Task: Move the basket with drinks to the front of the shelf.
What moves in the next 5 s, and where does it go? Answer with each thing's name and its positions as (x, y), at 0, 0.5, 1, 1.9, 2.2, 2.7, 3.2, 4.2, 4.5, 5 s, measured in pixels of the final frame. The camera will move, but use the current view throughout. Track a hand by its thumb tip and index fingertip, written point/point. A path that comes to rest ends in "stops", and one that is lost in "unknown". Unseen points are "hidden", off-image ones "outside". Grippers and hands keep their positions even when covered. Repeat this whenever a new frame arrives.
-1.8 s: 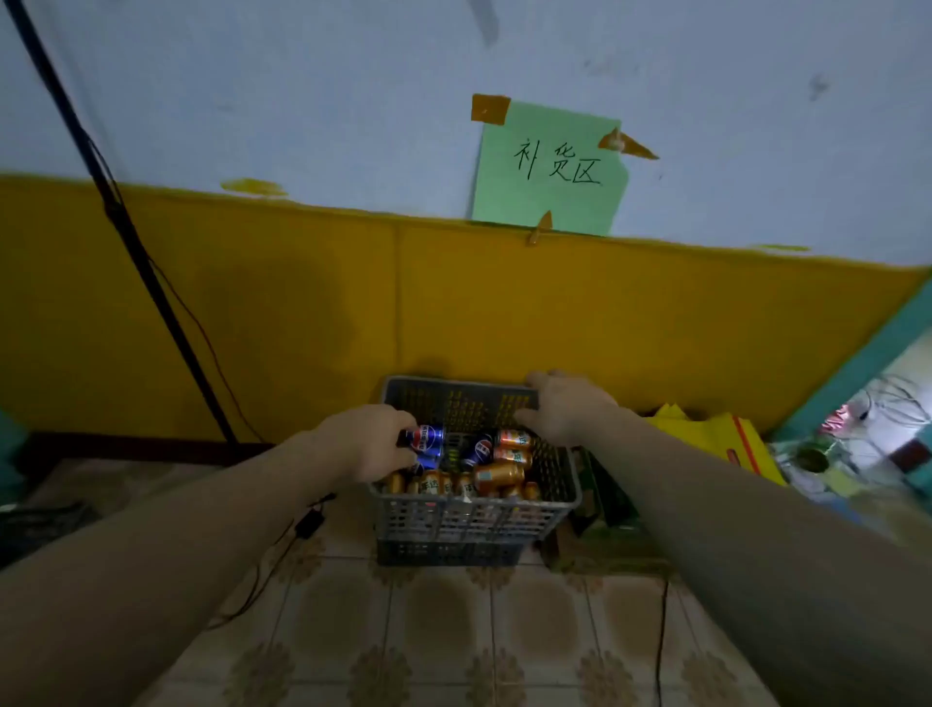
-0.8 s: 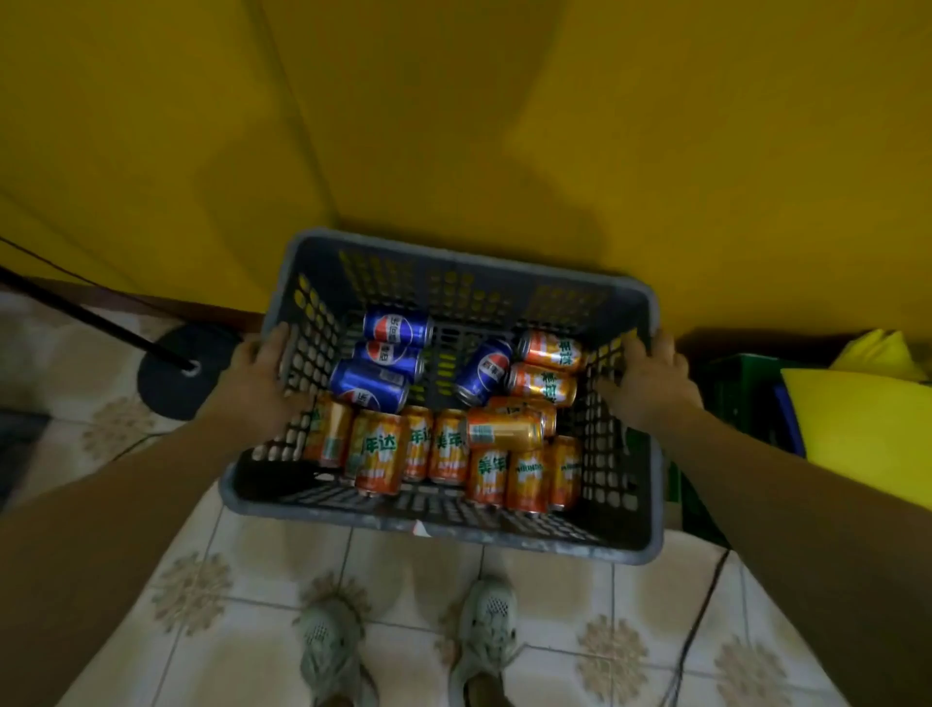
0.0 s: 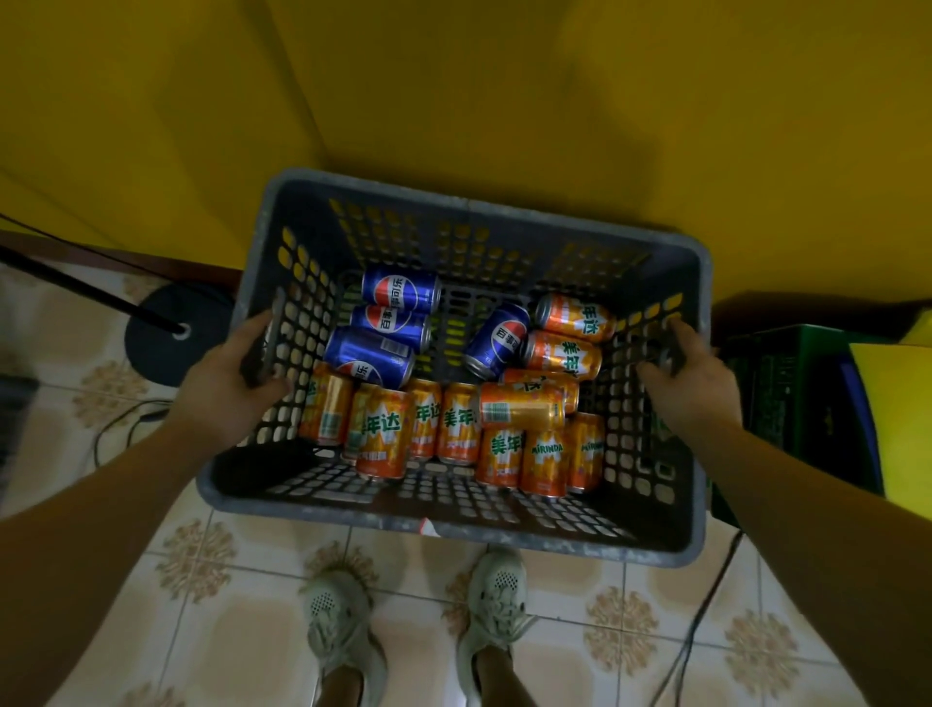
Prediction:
gray plastic basket: (462, 370) (464, 378) (467, 489) hidden hidden hidden hidden hidden hidden hidden
left hand: (290, 379)/(266, 306) (274, 372)/(257, 297) outside unknown
right hand: (642, 360)/(678, 317) (652, 353)/(695, 307) outside unknown

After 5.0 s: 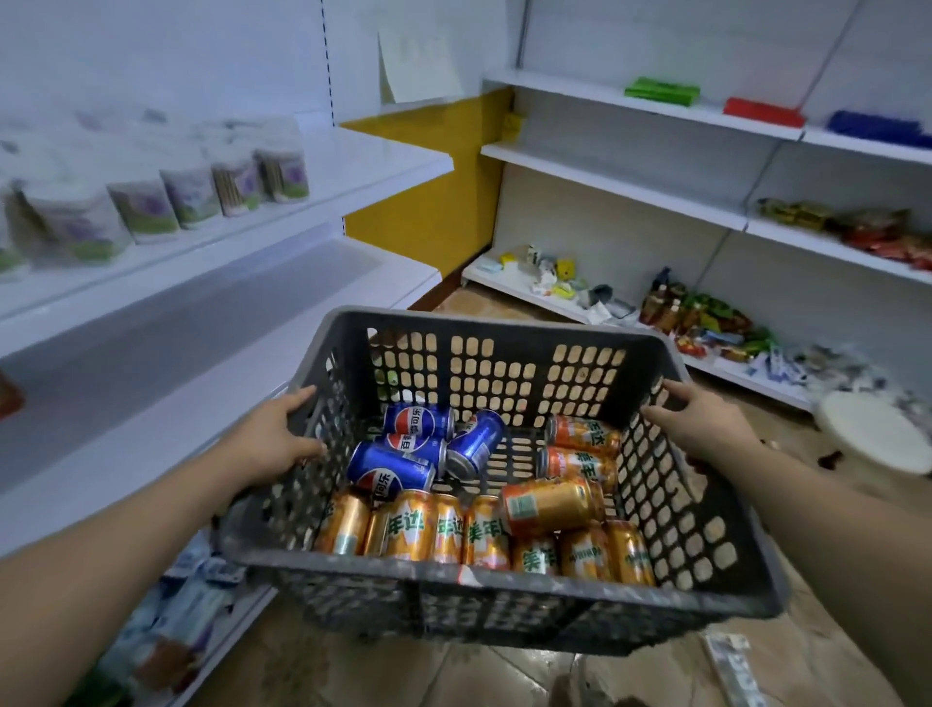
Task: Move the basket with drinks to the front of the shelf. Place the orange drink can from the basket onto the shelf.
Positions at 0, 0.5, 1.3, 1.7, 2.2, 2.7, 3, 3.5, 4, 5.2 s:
gray plastic basket: (498, 475) (505, 404) (493, 448) (484, 469) stops
orange Mirinda can: (550, 504) (550, 504) (550, 504) (550, 504) (550, 504) (498, 510) (485, 479) (428, 388) (251, 387) (80, 400)
left hand: (325, 448)/(312, 382) (390, 398)/(371, 356) (423, 429)/(419, 403) (424, 446)/(424, 422) (440, 447)/(437, 423) (482, 497)/(484, 481) (478, 476)/(475, 451) (431, 409)/(417, 381) (237, 426)/(200, 399) (91, 488)/(33, 477)
right hand: (644, 408)/(664, 380) (603, 359)/(618, 343) (561, 435)/(577, 427) (549, 462)/(564, 454) (535, 470)/(555, 453) (503, 498)/(509, 482) (488, 463)/(491, 444) (422, 385)/(439, 359) (244, 388)/(237, 335) (76, 417)/(85, 366)

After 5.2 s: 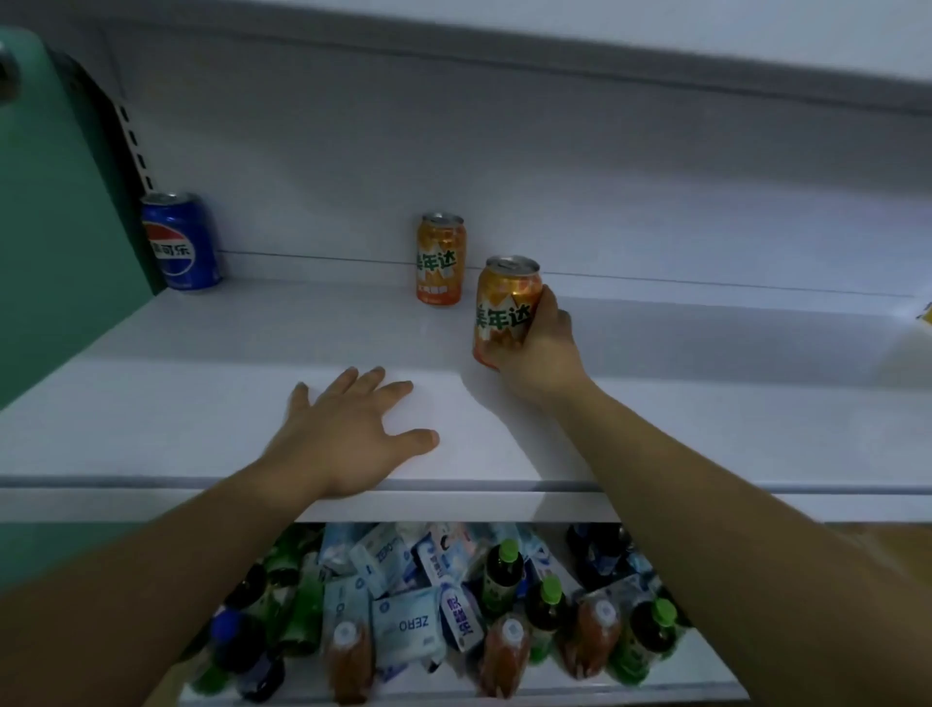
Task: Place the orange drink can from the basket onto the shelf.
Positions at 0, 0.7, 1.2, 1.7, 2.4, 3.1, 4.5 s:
orange Mirinda can: (505, 311) (489, 266) stops
left hand: (436, 427)/(409, 372) (438, 427)/(408, 370) (432, 425)/(410, 367) (436, 426)/(411, 368) (620, 507)/(583, 423) outside outside
right hand: (483, 337)/(529, 289) (482, 288)/(505, 271) (455, 280)/(524, 237) (442, 273)/(520, 229) (835, 438)/(906, 376) outside outside

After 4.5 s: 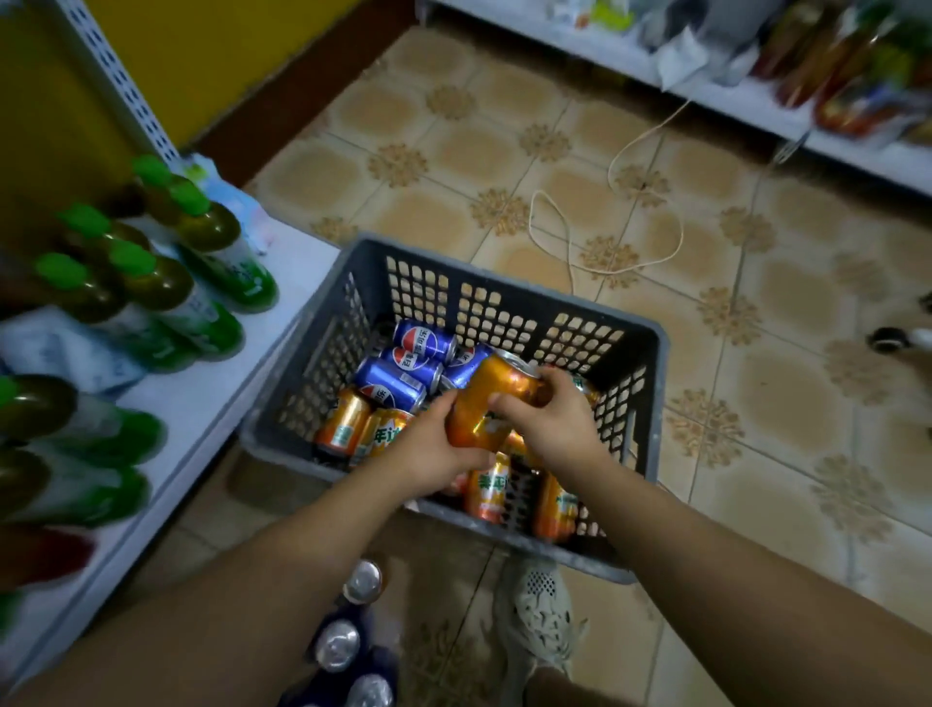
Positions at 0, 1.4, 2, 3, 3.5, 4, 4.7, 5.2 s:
orange Mirinda can: hidden hidden hidden hidden hidden hidden (456, 603) (459, 451)

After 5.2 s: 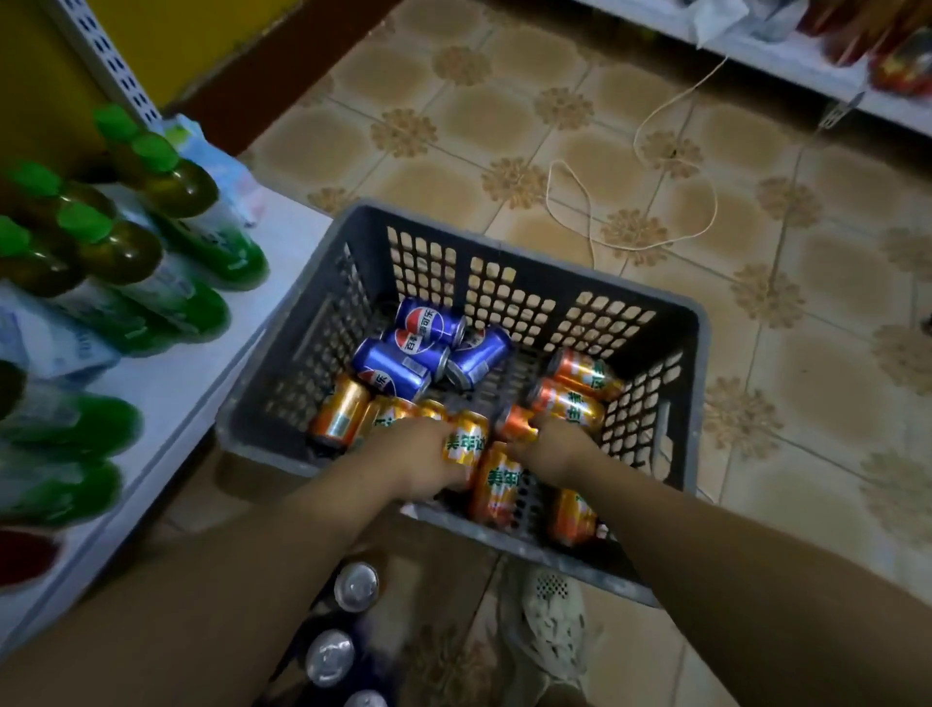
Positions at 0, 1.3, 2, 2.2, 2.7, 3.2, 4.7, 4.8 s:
orange Mirinda can: (465, 445) (281, 252) hidden hidden hidden hidden hidden hidden
left hand: (473, 469)/(457, 431) (299, 384)/(280, 264) unknown
right hand: (502, 442)/(527, 426) (225, 253)/(308, 92) unknown

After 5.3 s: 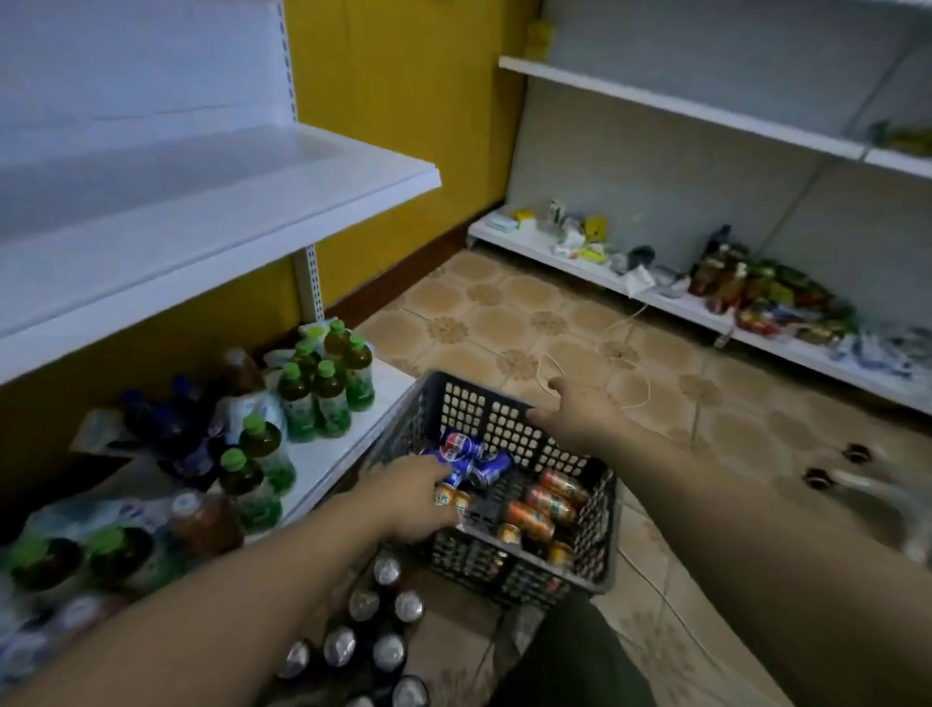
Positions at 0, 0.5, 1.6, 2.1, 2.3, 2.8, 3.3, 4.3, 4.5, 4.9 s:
orange Mirinda can: hidden (444, 484) (310, 267) outside outside outside outside outside outside hidden
left hand: (468, 511)/(456, 474) (445, 491)/(444, 477) (341, 326)/(312, 288) outside outside outside outside outside outside (455, 507)/(443, 470)
right hand: (525, 406)/(548, 381) (477, 474)/(491, 471) (294, 266)/(318, 234) outside outside outside outside outside (155, 299)/(232, 255) (500, 426)/(522, 419)

